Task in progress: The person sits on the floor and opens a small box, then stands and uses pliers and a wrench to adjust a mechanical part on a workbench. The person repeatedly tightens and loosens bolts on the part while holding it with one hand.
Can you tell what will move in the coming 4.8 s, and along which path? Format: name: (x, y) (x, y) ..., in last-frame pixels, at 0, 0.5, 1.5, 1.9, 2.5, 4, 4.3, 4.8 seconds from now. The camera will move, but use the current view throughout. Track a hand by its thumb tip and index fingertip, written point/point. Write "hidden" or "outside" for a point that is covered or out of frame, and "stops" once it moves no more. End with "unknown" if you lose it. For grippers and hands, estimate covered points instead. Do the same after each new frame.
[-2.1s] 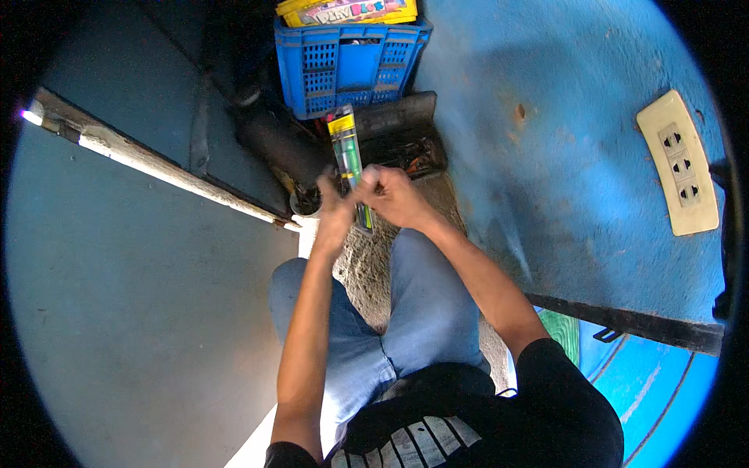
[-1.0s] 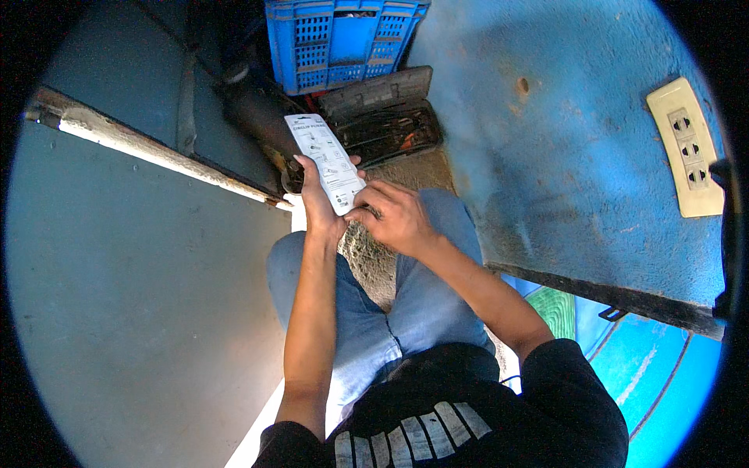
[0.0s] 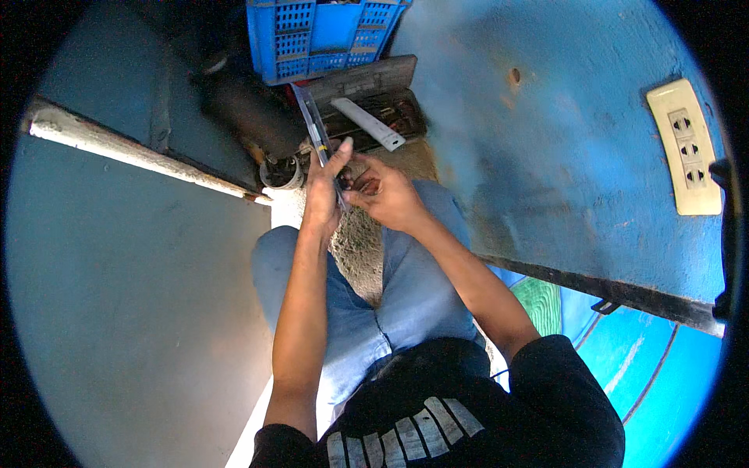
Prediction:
white printed backing card: (367, 124) (367, 124) (367, 124) (367, 124) (367, 124) (285, 170) (283, 176) (321, 205)
clear plastic blister pack: (320, 145) (348, 148) (353, 129) (306, 129) (304, 159) hidden hidden hidden
black and yellow circlip pliers: (322, 150) (348, 147) (365, 143) (419, 103) (400, 142) (420, 199) (409, 207) (429, 198)
left hand: (345, 143)/(340, 145) (334, 140)/(342, 152) (376, 159)/(371, 151) (334, 154)/(330, 144) (317, 167)/(285, 152) (286, 177)/(282, 155) (285, 183)/(285, 161) (320, 209)/(322, 189)
right hand: (341, 196)/(351, 167) (349, 195)/(344, 185) (391, 142)/(366, 140) (405, 125)/(399, 129) (392, 140)/(387, 143) (420, 219)/(423, 214) (409, 231)/(416, 219) (429, 213)/(432, 206)

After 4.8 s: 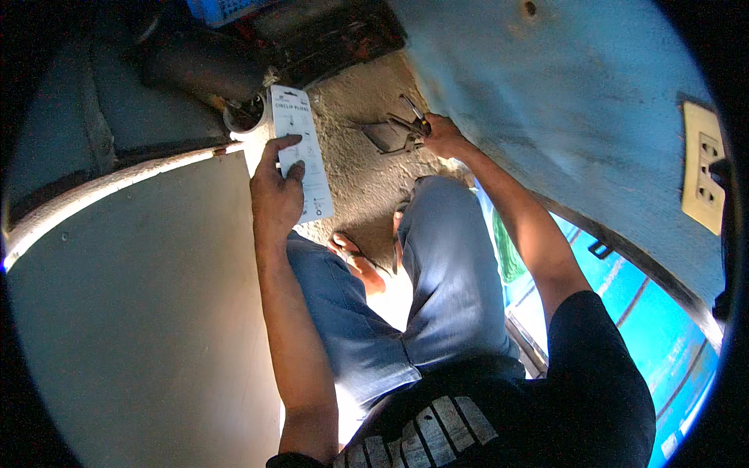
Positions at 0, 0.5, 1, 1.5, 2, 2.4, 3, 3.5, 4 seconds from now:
white printed backing card: (300, 152) (349, 242) hidden hidden hidden hidden hidden hidden hidden
black and yellow circlip pliers: (423, 121) (468, 205) (550, 270) (602, 236) (603, 263) (443, 454) outside outside outside
bunch of rusty pliers: (405, 129) (455, 208) (537, 301) (609, 286) (611, 345) outside outside outside outside
left hand: (299, 161)/(297, 137) (358, 264)/(332, 239) unknown
right hand: (423, 137)/(426, 129) (470, 223)/(471, 212) (546, 291)/(550, 271) (592, 283)/(591, 247) (598, 301)/(598, 268) (472, 452)/(454, 447) outside outside outside

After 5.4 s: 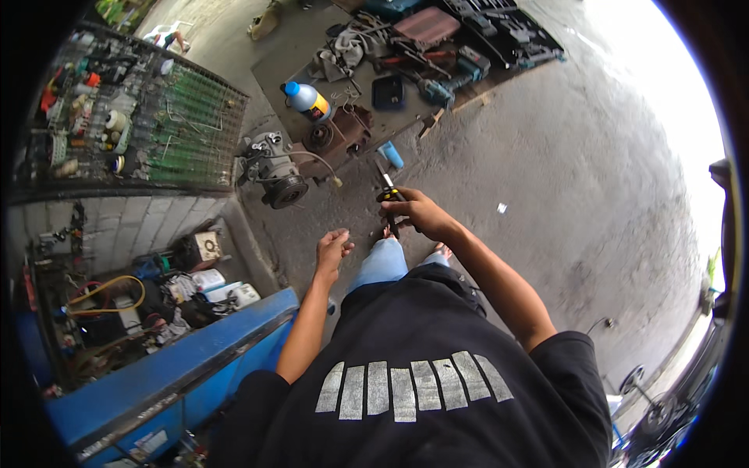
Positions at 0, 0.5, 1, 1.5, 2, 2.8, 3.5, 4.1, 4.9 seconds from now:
black and yellow circlip pliers: (393, 193) (318, 231) (292, 225) (285, 223) (288, 223) (288, 223) (288, 221) (290, 222) (296, 224)
left hand: (348, 230)/(348, 231) (298, 213)/(306, 214) (282, 212)/(287, 203) (280, 209)/(285, 197) (281, 207)/(288, 197) (281, 207)/(287, 196) (278, 204)/(288, 198) (282, 204)/(294, 203) (285, 205)/(273, 195)
right hand: (384, 204)/(382, 202) (314, 245)/(309, 241) (293, 251)/(293, 234) (286, 246)/(297, 227) (289, 246)/(304, 225) (289, 244)/(300, 228) (287, 244)/(293, 242) (290, 243)/(296, 242) (294, 242)/(301, 245)

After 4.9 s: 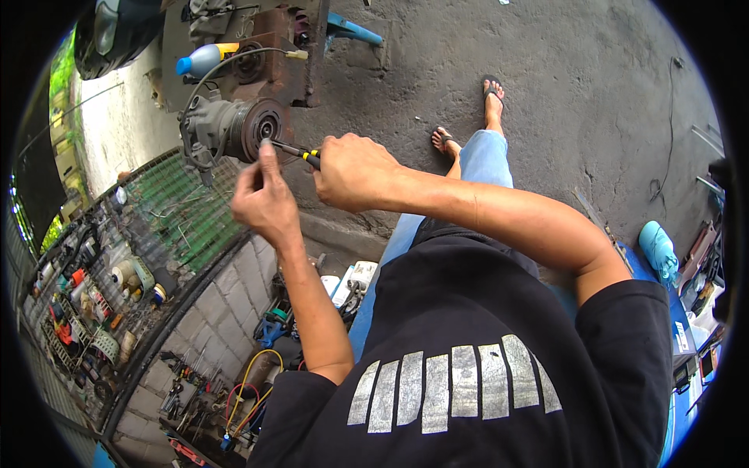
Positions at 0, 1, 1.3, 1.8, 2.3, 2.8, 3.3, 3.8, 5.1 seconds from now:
black and yellow circlip pliers: (309, 156) (314, 146) stops
left hand: (280, 151)/(264, 159) (268, 120)/(261, 89) stops
right hand: (325, 175)/(340, 173) (341, 165)/(342, 151) (341, 160)/(343, 146) (339, 159)/(345, 147) (350, 154)/(349, 142) (343, 160)/(344, 147) stops

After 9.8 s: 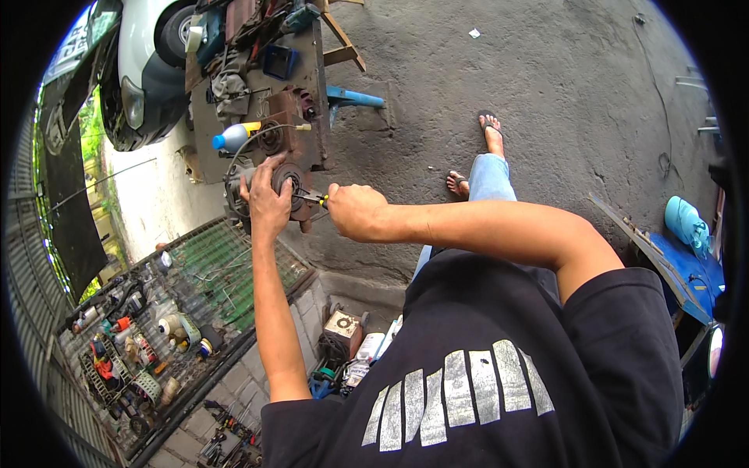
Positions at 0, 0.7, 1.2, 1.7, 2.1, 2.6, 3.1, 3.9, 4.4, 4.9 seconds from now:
black and yellow circlip pliers: (323, 200) (326, 204) (326, 207) (325, 209) (323, 208) (325, 206) (327, 206) (341, 193) (325, 204) (323, 206)
right hand: (344, 215)/(345, 203) (345, 214)/(346, 204) (345, 224)/(346, 209) (344, 226)/(346, 211) (342, 225)/(344, 214) (344, 220)/(346, 210) (347, 222)/(348, 210) (357, 207)/(360, 189) (339, 218)/(346, 225) (335, 216)/(344, 225)

